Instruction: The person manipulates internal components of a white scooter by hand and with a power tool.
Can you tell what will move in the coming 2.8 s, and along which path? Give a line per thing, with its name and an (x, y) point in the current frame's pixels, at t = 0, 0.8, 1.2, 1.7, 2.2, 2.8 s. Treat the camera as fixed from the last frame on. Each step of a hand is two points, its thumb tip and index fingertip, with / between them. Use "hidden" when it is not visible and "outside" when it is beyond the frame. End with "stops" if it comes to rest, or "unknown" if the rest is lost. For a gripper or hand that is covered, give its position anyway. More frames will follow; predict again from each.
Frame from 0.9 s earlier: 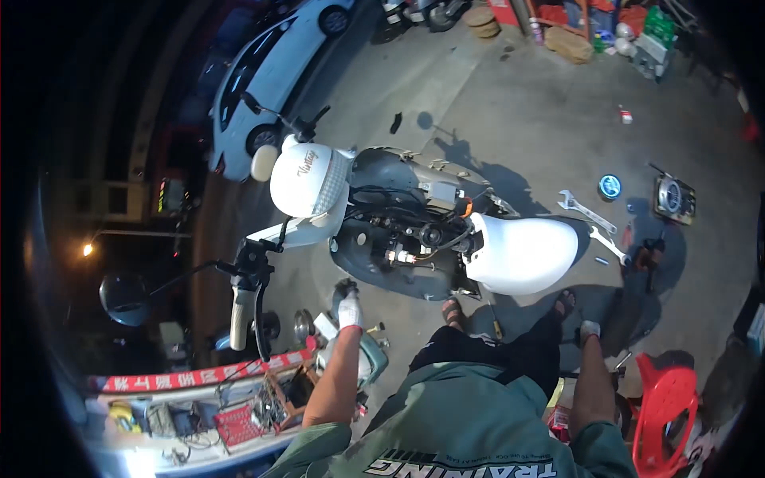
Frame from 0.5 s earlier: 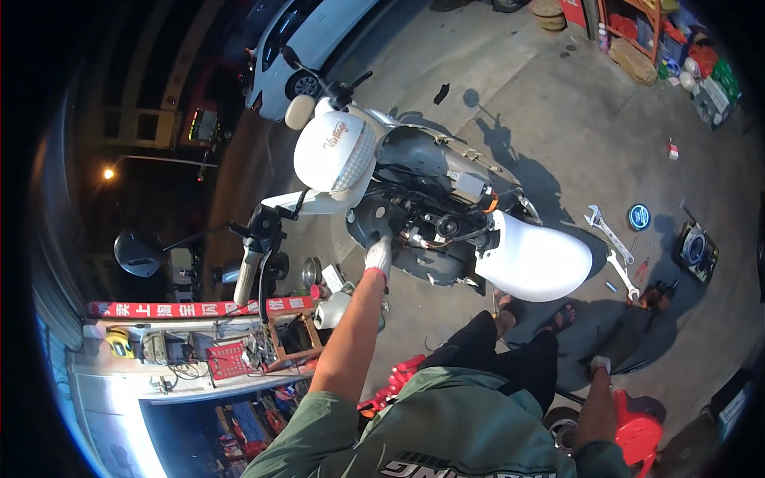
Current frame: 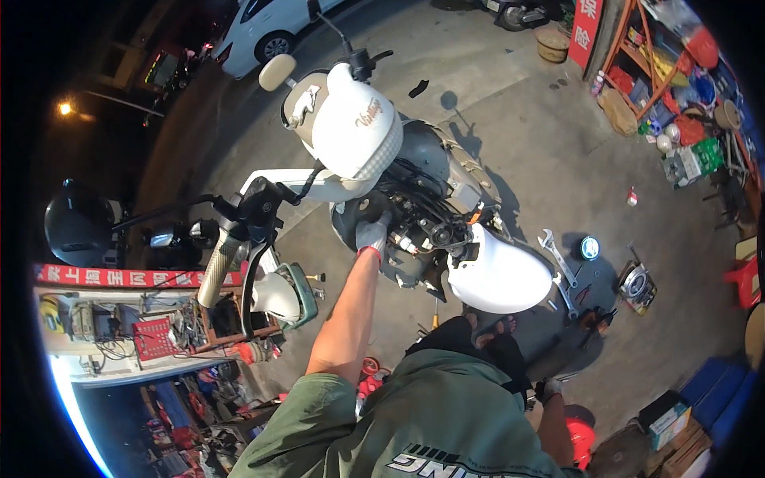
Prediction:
left hand: (388, 213)/(380, 214) (381, 219)/(377, 210) (365, 226)/(366, 221) (394, 325)/(393, 323) (408, 329)/(404, 325) (416, 249)/(415, 248)
right hand: (546, 375)/(543, 378) (580, 319)/(578, 316) (605, 321)/(602, 324) (586, 300)/(585, 302) (567, 295)/(565, 295) (579, 237)/(575, 239)

